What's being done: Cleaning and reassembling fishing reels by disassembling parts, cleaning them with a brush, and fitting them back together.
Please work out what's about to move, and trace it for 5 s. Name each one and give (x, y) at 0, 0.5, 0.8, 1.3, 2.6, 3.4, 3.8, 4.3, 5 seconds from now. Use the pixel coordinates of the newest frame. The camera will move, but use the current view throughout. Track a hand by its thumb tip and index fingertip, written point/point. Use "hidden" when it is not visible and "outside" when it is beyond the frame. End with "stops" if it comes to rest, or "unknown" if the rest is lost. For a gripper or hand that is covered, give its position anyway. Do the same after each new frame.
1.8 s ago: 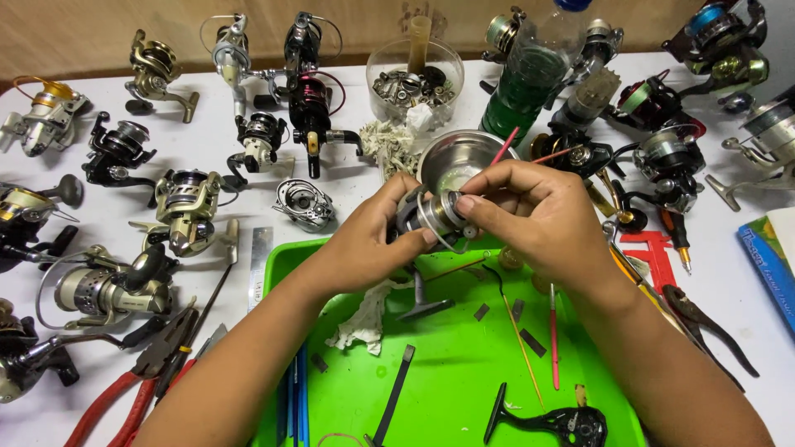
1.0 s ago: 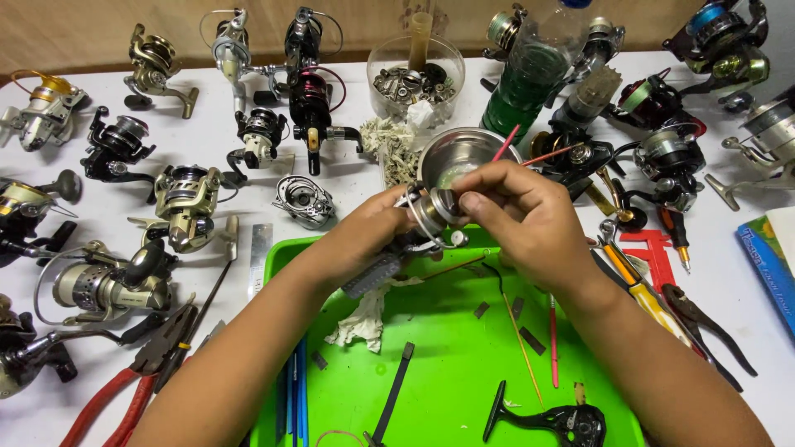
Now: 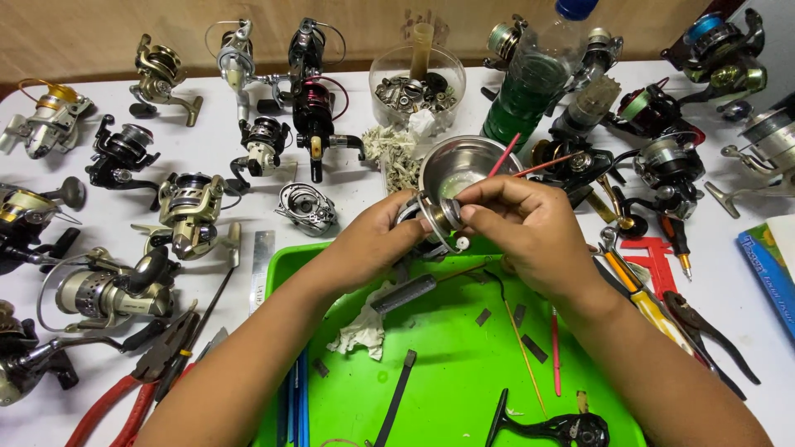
left hand: (432, 219)/(437, 220) (432, 239)/(442, 242) (426, 207)/(439, 207) (432, 219)/(429, 222) (430, 206)/(436, 215) (427, 210)/(436, 216) (430, 208)/(434, 220) (434, 207)/(433, 218) (429, 207)/(433, 210)

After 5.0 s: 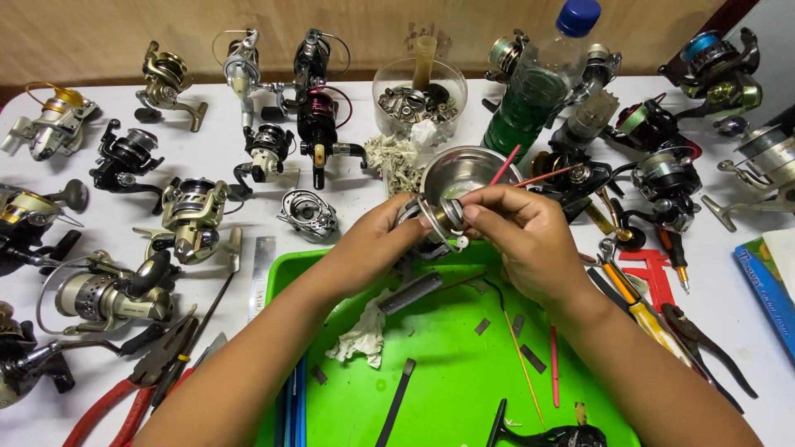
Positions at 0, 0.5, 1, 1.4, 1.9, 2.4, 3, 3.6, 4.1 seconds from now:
gray spinning reel body: (417, 236) (420, 254) (420, 231) (418, 229) (425, 246) (419, 231) (420, 235) (417, 242) (416, 230)
left hand: (430, 217)/(434, 219) (431, 227)/(453, 234) (434, 225)/(429, 223) (437, 208)/(440, 219) (443, 224)/(451, 236) (434, 233)/(427, 222) (437, 220)/(442, 215) (433, 227)/(450, 234) (439, 229)/(426, 221)
right hand: (469, 209)/(463, 200) (472, 220)/(471, 218) (468, 212)/(461, 197) (469, 210)/(462, 198) (472, 205)/(465, 203) (468, 214)/(462, 201) (472, 204)/(463, 206) (465, 223)/(459, 208) (470, 204)/(464, 197)

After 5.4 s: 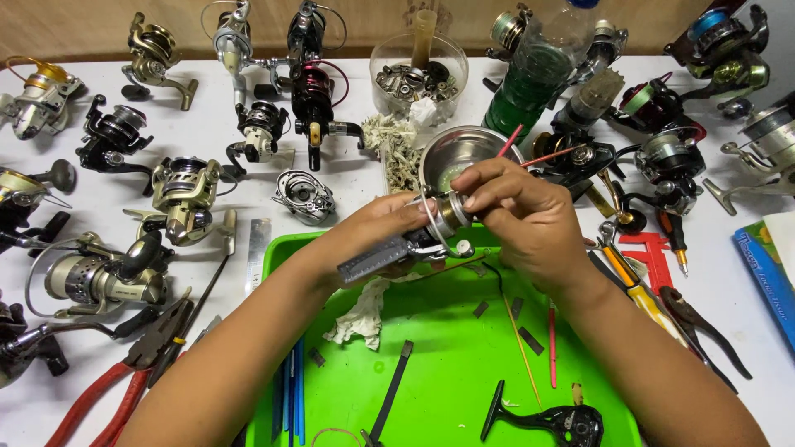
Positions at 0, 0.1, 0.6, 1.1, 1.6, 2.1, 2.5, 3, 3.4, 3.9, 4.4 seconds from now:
gray spinning reel body: (412, 241) (417, 230) (422, 231) (422, 224) (421, 226) (420, 219) (418, 218) (400, 209) (381, 187) stops
silver reel spool: (448, 212) (450, 207) (454, 206) (452, 197) (474, 175) (478, 177) (481, 177) (483, 182) (456, 312) (445, 338) (450, 336)
left hand: (441, 199)/(466, 207) (441, 199)/(467, 206) (440, 199)/(452, 215) (440, 199)/(449, 204) (434, 191)/(444, 207) (416, 189)/(433, 194) (415, 203)/(435, 200) (404, 197)/(426, 178) (373, 167)/(394, 151) (380, 158)/(397, 154) (381, 164)/(398, 159)
right hand: (471, 210)/(472, 205) (473, 195)/(468, 185) (472, 196)/(470, 185) (477, 193)/(471, 181) (490, 169)/(485, 139) (501, 161)/(469, 159) (499, 159)/(461, 157) (502, 165)/(466, 159) (457, 317)/(431, 292) (443, 327)/(423, 323) (447, 326)/(431, 319)

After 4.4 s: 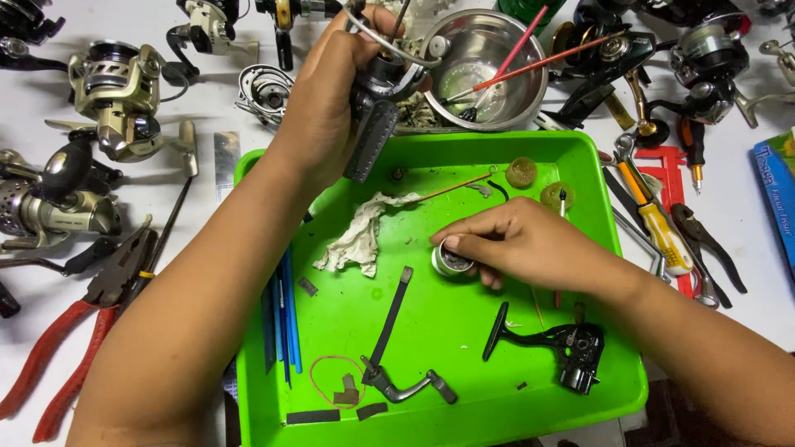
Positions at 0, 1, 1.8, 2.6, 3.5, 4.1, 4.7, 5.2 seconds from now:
gray spinning reel body: (383, 77) (390, 97) (347, 295) (346, 328) (336, 315) stops
silver reel spool: (452, 258) (452, 255) (459, 242) (454, 240) (453, 202) (475, 191) (453, 211) (434, 224)
small black drag knob: hidden hidden hidden hidden (433, 210) (435, 232) (440, 262) (440, 262)
left hand: (374, 41)/(396, 34) (386, 52)/(407, 36) (363, 311)/(361, 259) (362, 356)/(352, 264) (431, 220)/(430, 222) (425, 241)/(431, 227) (438, 254)/(431, 189) (441, 256)/(442, 205)
right hand: (450, 248)/(430, 241) (453, 243)/(441, 240) (464, 232)/(454, 223) (462, 229)/(443, 223) (465, 187)/(439, 195) (487, 175)/(462, 174) (470, 204)/(444, 186) (458, 218)/(459, 210)

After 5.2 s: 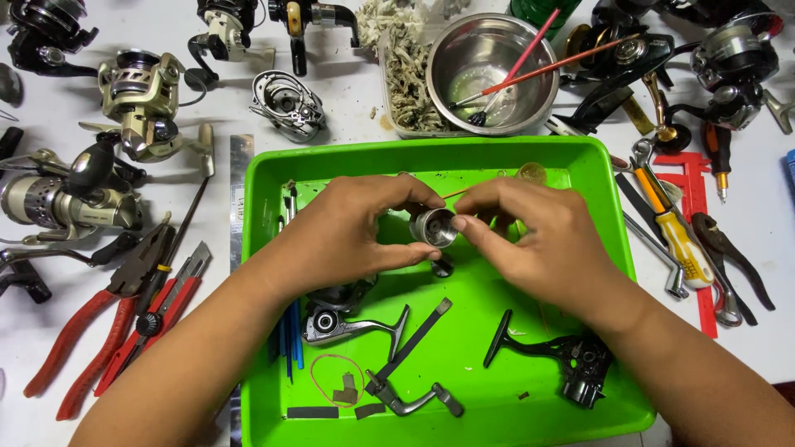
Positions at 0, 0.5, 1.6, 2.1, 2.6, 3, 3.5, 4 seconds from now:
silver reel spool: (434, 227) (428, 235) (430, 239) (432, 234) (425, 240) stops
crumpled white rag: (358, 237) (358, 237) (358, 237) (358, 237) (358, 237) (358, 237) (368, 222) (351, 174)
left hand: (439, 260)/(441, 209) (437, 262)/(441, 224) (434, 266)/(443, 226) (432, 262)/(436, 218) (423, 265)/(432, 227) (413, 222)/(419, 200) (338, 232)/(394, 207) (321, 202)/(335, 198)
right hand: (458, 222)/(459, 214) (440, 237)/(440, 229) (441, 241)/(445, 238) (464, 220)/(470, 222) (459, 229)/(464, 228) (458, 230)/(463, 227) (453, 272)/(449, 266) (453, 217)/(450, 208)

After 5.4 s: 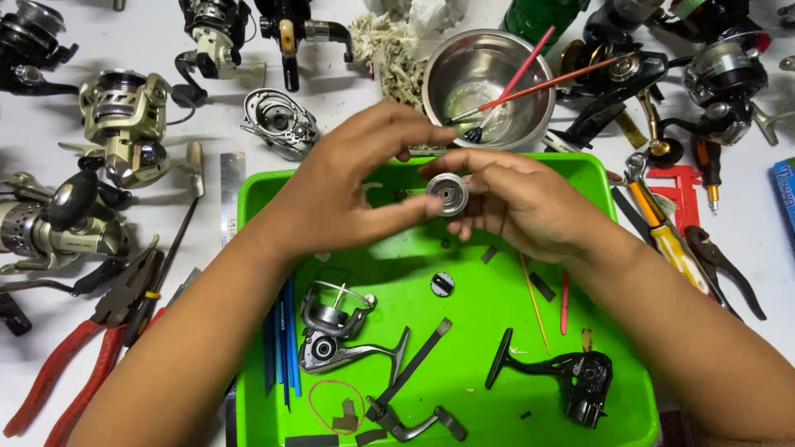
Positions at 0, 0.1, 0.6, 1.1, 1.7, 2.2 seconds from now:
silver reel spool: (446, 195) (447, 195) (430, 203) (386, 214) (414, 283) (424, 285)
small black drag knob: (442, 284) (442, 284) (442, 284) (442, 283) (470, 186) (472, 172)
left hand: (443, 202)/(456, 136) (446, 222)/(460, 147) (440, 234)/(437, 184) (380, 238)/(391, 201) (394, 284)/(422, 270) (434, 228)/(434, 188)
right hand: (466, 184)/(431, 169) (463, 185)/(423, 176) (478, 167)/(450, 141) (449, 306)/(436, 270) (485, 197)/(453, 170) (489, 175)/(462, 146)

